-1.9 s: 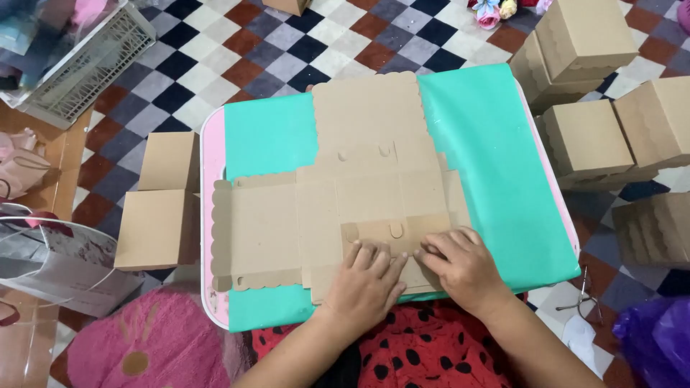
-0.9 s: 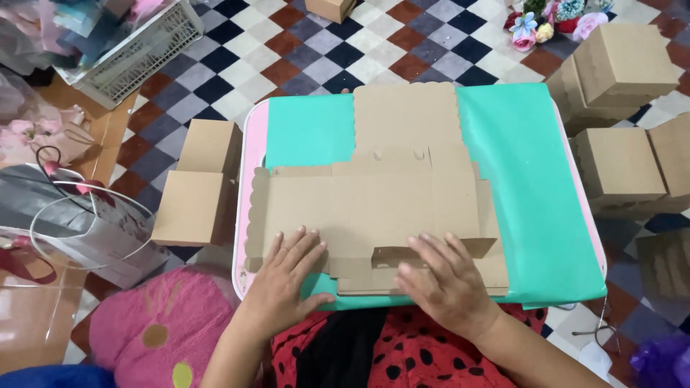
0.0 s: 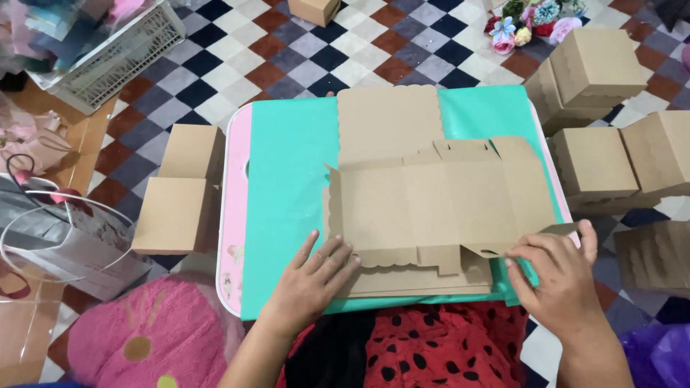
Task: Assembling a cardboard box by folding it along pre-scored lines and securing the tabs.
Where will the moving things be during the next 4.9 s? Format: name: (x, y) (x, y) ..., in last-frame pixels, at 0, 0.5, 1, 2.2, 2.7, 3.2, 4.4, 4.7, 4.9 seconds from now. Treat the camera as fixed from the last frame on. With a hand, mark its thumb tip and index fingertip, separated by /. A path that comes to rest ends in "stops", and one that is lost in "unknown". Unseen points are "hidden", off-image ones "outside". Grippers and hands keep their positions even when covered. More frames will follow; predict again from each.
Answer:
brown scalloped cardboard box blank: (437, 205) (432, 202) (438, 221) (446, 219) (447, 221) (444, 220) (457, 226) stops
left hand: (340, 271)/(358, 260) (343, 269)/(359, 256) (381, 308)/(376, 270) (367, 267)/(370, 269) (354, 282)/(370, 261) (375, 296)/(359, 268) (359, 276)/(348, 279) (360, 278)/(350, 261) (337, 266)/(324, 237)
right hand: (509, 259)/(512, 258) (407, 309)/(417, 255) (447, 292)/(427, 270) (421, 262)/(405, 270) (437, 269)/(399, 268) (399, 272)/(390, 266) (399, 302)/(403, 281) (402, 295)/(398, 273) (423, 274)/(411, 277)

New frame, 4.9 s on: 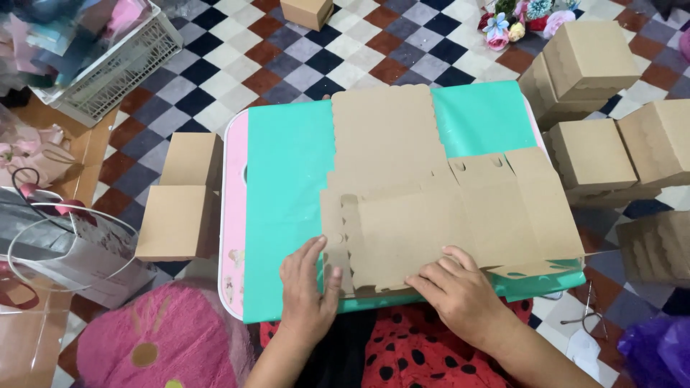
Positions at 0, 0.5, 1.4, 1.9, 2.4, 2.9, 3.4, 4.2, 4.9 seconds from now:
brown scalloped cardboard box blank: (458, 226) (379, 253) (365, 203) (363, 217) (413, 231) (424, 240) stops
left hand: (336, 270)/(323, 242) (244, 239)/(257, 217) (381, 257)/(376, 233) (297, 264)/(310, 250) (368, 289)/(378, 280) (351, 300)/(371, 273) (358, 267)/(355, 240) (354, 293)/(363, 282) (347, 293)/(344, 284)
right hand: (422, 276)/(410, 279) (454, 339)/(441, 341) (436, 275)/(432, 273) (466, 265)/(460, 260) (414, 321)/(421, 288) (421, 288)/(413, 268) (410, 271)/(419, 233) (457, 279)/(433, 283) (446, 273)/(443, 250)

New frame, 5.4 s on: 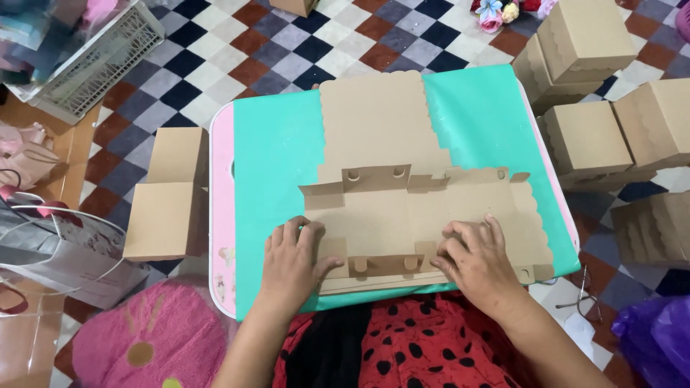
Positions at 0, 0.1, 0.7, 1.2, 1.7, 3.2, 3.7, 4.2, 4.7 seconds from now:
brown scalloped cardboard box blank: (418, 224) (420, 223) (416, 226) (382, 210) (386, 214) (375, 225) stops
left hand: (343, 261)/(318, 232) (343, 262)/(319, 234) (322, 256)/(302, 229) (279, 244)/(266, 226) (289, 241)/(286, 226) (427, 306)/(429, 262) (424, 300)/(428, 261) (377, 305)/(383, 297) (243, 261)/(243, 246)
right hand: (435, 260)/(445, 254) (433, 262)/(447, 254) (482, 300)/(472, 253) (436, 287)/(438, 244) (449, 275)/(450, 239) (448, 259)/(470, 205) (485, 281)/(510, 216) (496, 268)/(516, 219) (489, 261)/(486, 233)

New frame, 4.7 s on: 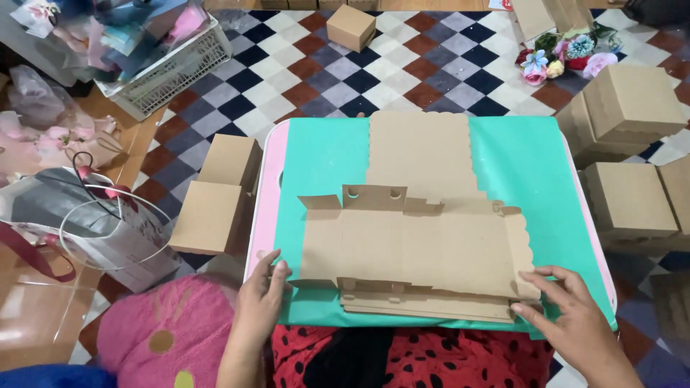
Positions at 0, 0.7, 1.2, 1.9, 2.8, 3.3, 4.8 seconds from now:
brown scalloped cardboard box blank: (412, 250) (420, 229) (427, 232) (434, 231) (418, 216) stops
left hand: (283, 264)/(282, 251) (346, 295)/(348, 293) (367, 309)/(364, 313) (429, 327)/(422, 318) (418, 302)/(415, 298) (416, 293)/(418, 294) (418, 292)/(421, 294)
right hand: (521, 305)/(519, 277) (521, 258)/(515, 249) (450, 299)/(464, 254) (457, 301)/(449, 301) (433, 297)/(431, 306) (444, 295)/(445, 304) (445, 293)/(438, 295)

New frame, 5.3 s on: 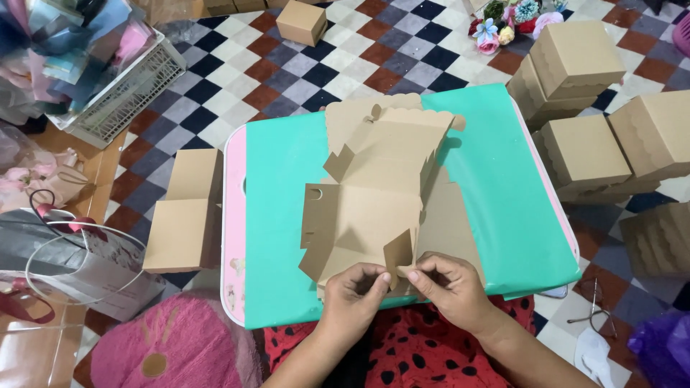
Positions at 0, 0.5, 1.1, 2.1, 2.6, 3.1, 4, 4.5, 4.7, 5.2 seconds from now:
brown scalloped cardboard box blank: (379, 196) (380, 196) (383, 196) (387, 196) (388, 196) (389, 196) (398, 198) (401, 201) (401, 202) (409, 205)
left hand: (388, 275)/(389, 278) (388, 276)/(392, 274) (387, 279)/(396, 271) (401, 285)/(400, 269) (398, 281)/(397, 278) (402, 285)/(400, 276) (401, 281)/(402, 272) (404, 285)/(406, 279) (401, 285)/(405, 280) (406, 295)/(406, 292)
right hand: (409, 274)/(409, 284) (413, 276)/(408, 283) (411, 279)/(408, 285) (416, 274)/(414, 286) (419, 273)/(418, 287) (415, 277)/(416, 289) (415, 281)/(421, 294) (407, 284)/(413, 296) (408, 286)/(413, 297) (405, 292)/(437, 290)

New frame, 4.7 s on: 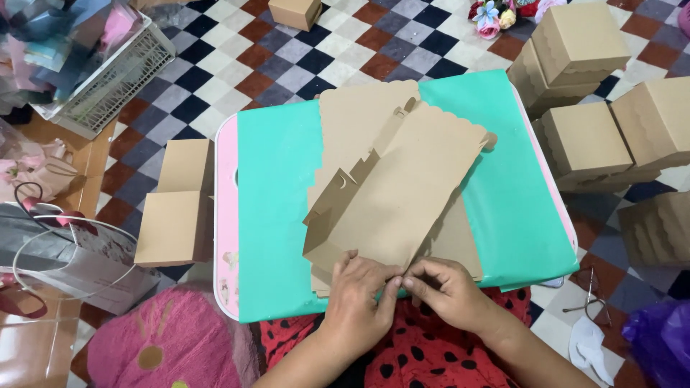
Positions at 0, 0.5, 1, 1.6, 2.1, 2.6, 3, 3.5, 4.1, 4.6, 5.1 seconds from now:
brown scalloped cardboard box blank: (397, 194) (405, 197) (404, 200) (435, 188) (457, 193) (456, 191) (419, 186) (329, 243) (327, 248) (321, 253) (316, 251)
left hand: (396, 279)/(401, 274) (401, 288)/(401, 285) (395, 288)/(388, 262) (373, 253)/(375, 239) (398, 265)/(407, 236) (384, 244)/(408, 236) (393, 254)/(398, 256) (398, 293)/(399, 291) (400, 260)/(398, 257) (396, 265)/(408, 249) (381, 255)/(395, 234)
right hand: (404, 280)/(409, 291) (400, 285)/(433, 283) (435, 256)/(429, 243) (478, 235)/(487, 205) (446, 279)/(448, 279) (444, 271)/(448, 275) (449, 256)/(452, 255) (413, 270)/(408, 259) (416, 256)/(424, 258) (409, 253)/(416, 253) (412, 258)/(411, 257)

